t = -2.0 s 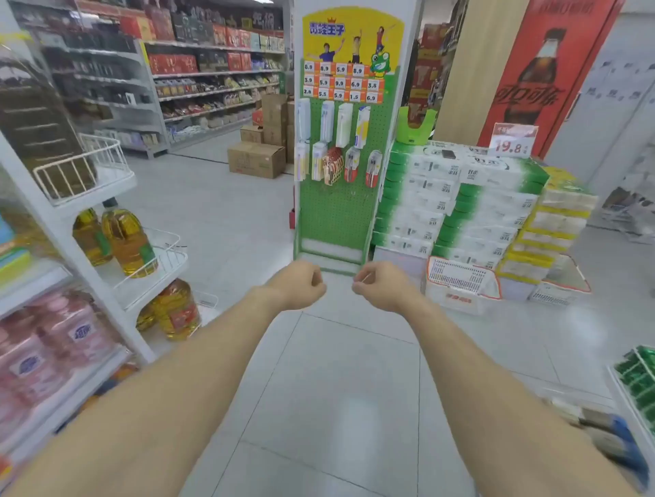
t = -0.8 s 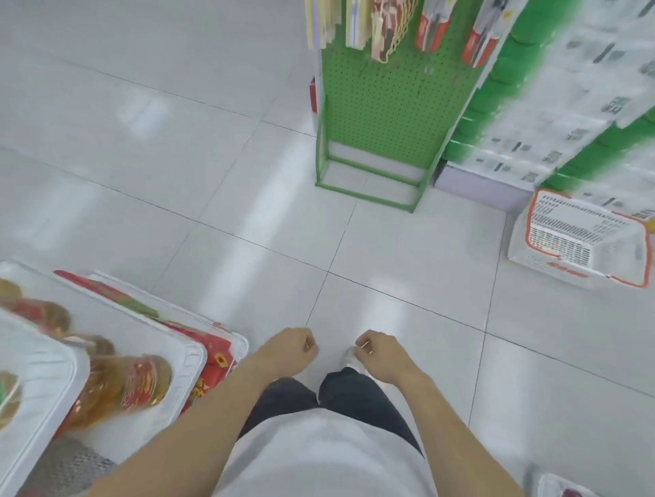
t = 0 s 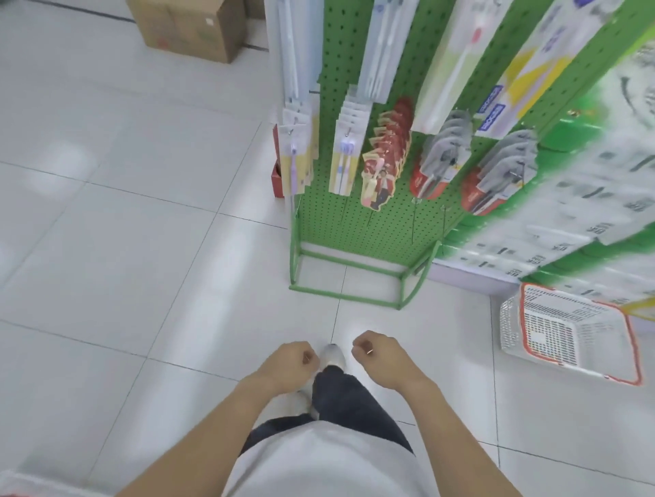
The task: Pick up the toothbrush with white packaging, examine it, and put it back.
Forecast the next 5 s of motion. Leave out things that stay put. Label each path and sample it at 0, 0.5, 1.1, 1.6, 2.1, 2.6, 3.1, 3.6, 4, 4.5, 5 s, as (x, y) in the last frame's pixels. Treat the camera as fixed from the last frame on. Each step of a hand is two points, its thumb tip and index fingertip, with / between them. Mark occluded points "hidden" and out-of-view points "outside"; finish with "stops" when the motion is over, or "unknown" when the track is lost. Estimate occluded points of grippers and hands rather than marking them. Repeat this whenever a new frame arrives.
toothbrush in white and pale blue pack: (295, 56) (295, 56) (295, 56) (296, 47) (284, 53) (293, 101) (298, 97) (290, 127) (284, 129) (279, 128) (275, 129)
left hand: (315, 360)/(312, 365) (290, 209)/(292, 215) (285, 57)/(279, 36) (282, 45)/(286, 44) (263, 20)/(269, 11) (286, 74)/(291, 66) (303, 81)/(296, 71) (268, 87)/(273, 83) (267, 85)/(260, 83) (261, 103)/(254, 92) (259, 105)/(249, 97)
right hand: (357, 347)/(355, 349) (326, 203)/(321, 203) (299, 69)/(318, 46) (298, 55)/(297, 54) (289, 74)/(287, 77) (285, 94)/(289, 98) (304, 123)/(300, 100) (288, 125)/(286, 97) (286, 136)/(286, 110) (300, 136)/(294, 126) (303, 152)/(296, 129)

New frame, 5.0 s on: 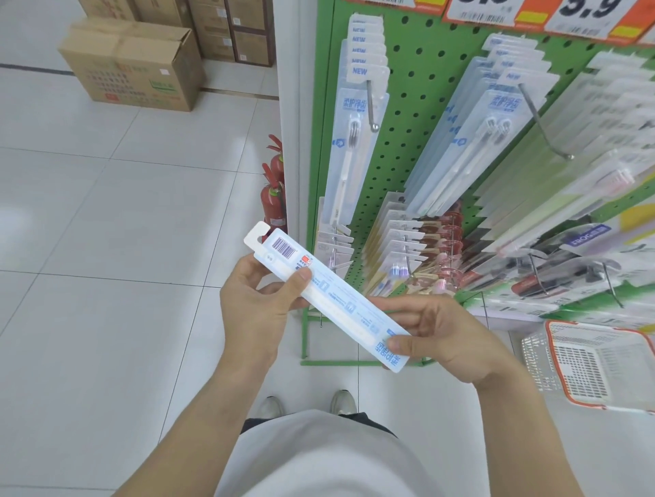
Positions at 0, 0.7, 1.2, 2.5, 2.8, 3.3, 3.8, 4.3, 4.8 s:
toothbrush in white and pale blue pack: (330, 297) (325, 288) (315, 265) (356, 220) (355, 225) (358, 220) (353, 231) (368, 245) (356, 238)
left hand: (306, 274)/(288, 259) (295, 246)/(274, 233) (278, 242)/(296, 233) (345, 183)/(352, 165) (344, 194)/(356, 170) (345, 181)/(351, 164) (336, 191)/(339, 155) (369, 144)/(384, 97) (359, 143)/(366, 91)
right hand: (386, 346)/(365, 304) (358, 333)/(367, 320) (350, 310)/(351, 300) (373, 214)/(377, 195) (372, 218)/(372, 199) (376, 209)/(376, 191) (372, 212)/(366, 186) (387, 211)/(383, 196) (374, 205)/(365, 211)

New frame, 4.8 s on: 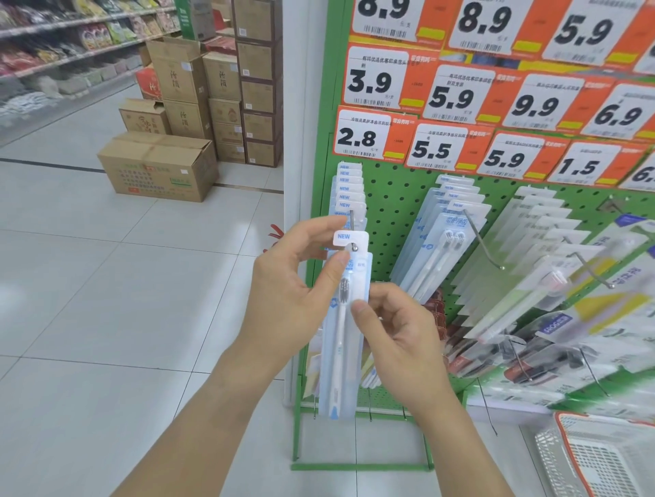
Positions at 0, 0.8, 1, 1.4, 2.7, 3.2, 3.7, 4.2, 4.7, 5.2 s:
toothbrush in white and pale blue pack: (344, 326) (335, 284) (332, 282) (334, 276) (343, 274) stops
toothbrush in white and pale blue pack: hidden hidden (369, 267) (391, 275) (312, 430) (329, 437) (371, 419) (371, 405) (379, 395) (378, 419)
left hand: (344, 254)/(348, 221) (343, 241)/(352, 213) (341, 238)/(351, 210) (341, 233)/(350, 206) (306, 370)/(320, 367) (325, 412)/(335, 413) (337, 426)/(343, 436) (313, 414)/(322, 411) (345, 425)/(349, 393) (341, 427)/(354, 422)
right hand: (357, 299)/(351, 304) (359, 205)/(357, 202) (367, 202)/(360, 195) (408, 218)/(400, 209) (334, 375)/(334, 378) (361, 385)/(359, 390) (405, 377)/(389, 372) (403, 379)/(404, 365) (409, 381)/(407, 368) (418, 372)/(405, 369)

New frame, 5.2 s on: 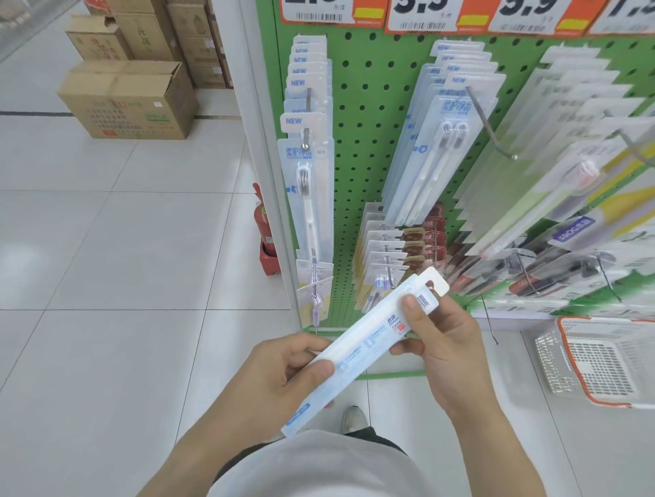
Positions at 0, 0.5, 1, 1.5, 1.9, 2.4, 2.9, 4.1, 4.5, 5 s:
toothbrush in white and pale blue pack: (363, 350) (358, 333) (331, 373) (321, 372) (320, 364) (330, 321) (306, 284) (310, 229) (309, 221) (311, 212)
left hand: (325, 360)/(339, 354) (320, 369)/(316, 341) (335, 362)/(333, 351) (327, 331)/(328, 356) (349, 353)/(342, 285) (324, 328)/(336, 289) (308, 294)/(290, 260) (262, 125)/(256, 77) (295, 112)/(309, 98) (293, 104)/(309, 97)
right hand: (408, 299)/(395, 296) (420, 299)/(412, 297) (374, 304)/(367, 308) (374, 305)/(349, 295) (368, 301)/(349, 298) (329, 331)/(347, 303) (304, 288)/(351, 217) (312, 214)/(330, 144) (348, 156)/(338, 131) (313, 78)/(307, 81)

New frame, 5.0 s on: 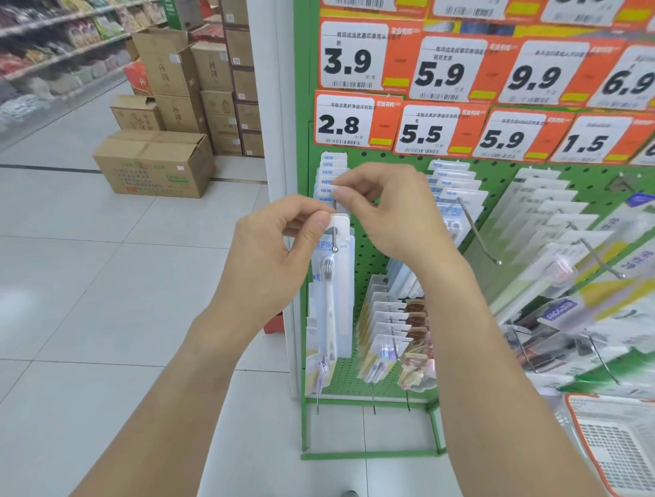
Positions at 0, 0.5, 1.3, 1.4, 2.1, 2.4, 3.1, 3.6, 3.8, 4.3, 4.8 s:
toothbrush in white and pale blue pack, green tip: hidden (361, 251) (381, 353) (379, 373) (351, 450) (365, 429) (366, 412) (361, 389) (360, 389) (365, 395) (358, 390)
left hand: (325, 212)/(339, 209) (326, 209)/(338, 213) (384, 344)/(382, 303) (386, 359)/(392, 339) (345, 424)/(357, 428) (347, 428)/(355, 442) (326, 429)/(329, 447) (303, 421)/(308, 383) (298, 417)/(306, 381) (309, 425)/(322, 387) (305, 412)/(304, 390)
right hand: (339, 188)/(334, 189) (370, 187)/(362, 187) (425, 316)/(418, 309) (413, 333)/(406, 326) (379, 376)/(372, 371) (396, 371)/(391, 361) (406, 367)/(399, 354) (413, 370)/(427, 347) (413, 369)/(426, 347) (426, 366)/(431, 362) (419, 366)/(414, 367)

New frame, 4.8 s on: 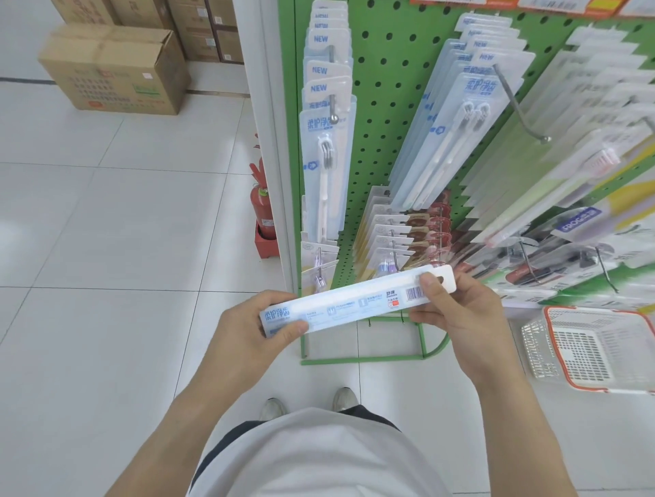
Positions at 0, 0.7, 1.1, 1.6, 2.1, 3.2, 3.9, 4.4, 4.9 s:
toothbrush in white and pale blue pack, green tip: (357, 302) (364, 332) (339, 353) (336, 344) (354, 297) (340, 225) (331, 205) (334, 187) (325, 184)
left hand: (302, 324)/(300, 303) (333, 358)/(333, 358) (346, 327)/(339, 320) (338, 327)/(332, 319) (358, 335)/(340, 294) (332, 261)/(336, 241) (308, 137)/(296, 48) (330, 87)/(350, 51) (334, 76)/(357, 53)
right hand: (424, 277)/(417, 279) (397, 286)/(398, 278) (351, 313)/(352, 287) (342, 332)/(346, 279) (364, 298)/(376, 263) (358, 218)/(360, 181) (338, 202)/(342, 196) (357, 166)/(359, 165) (376, 37)/(359, 24)

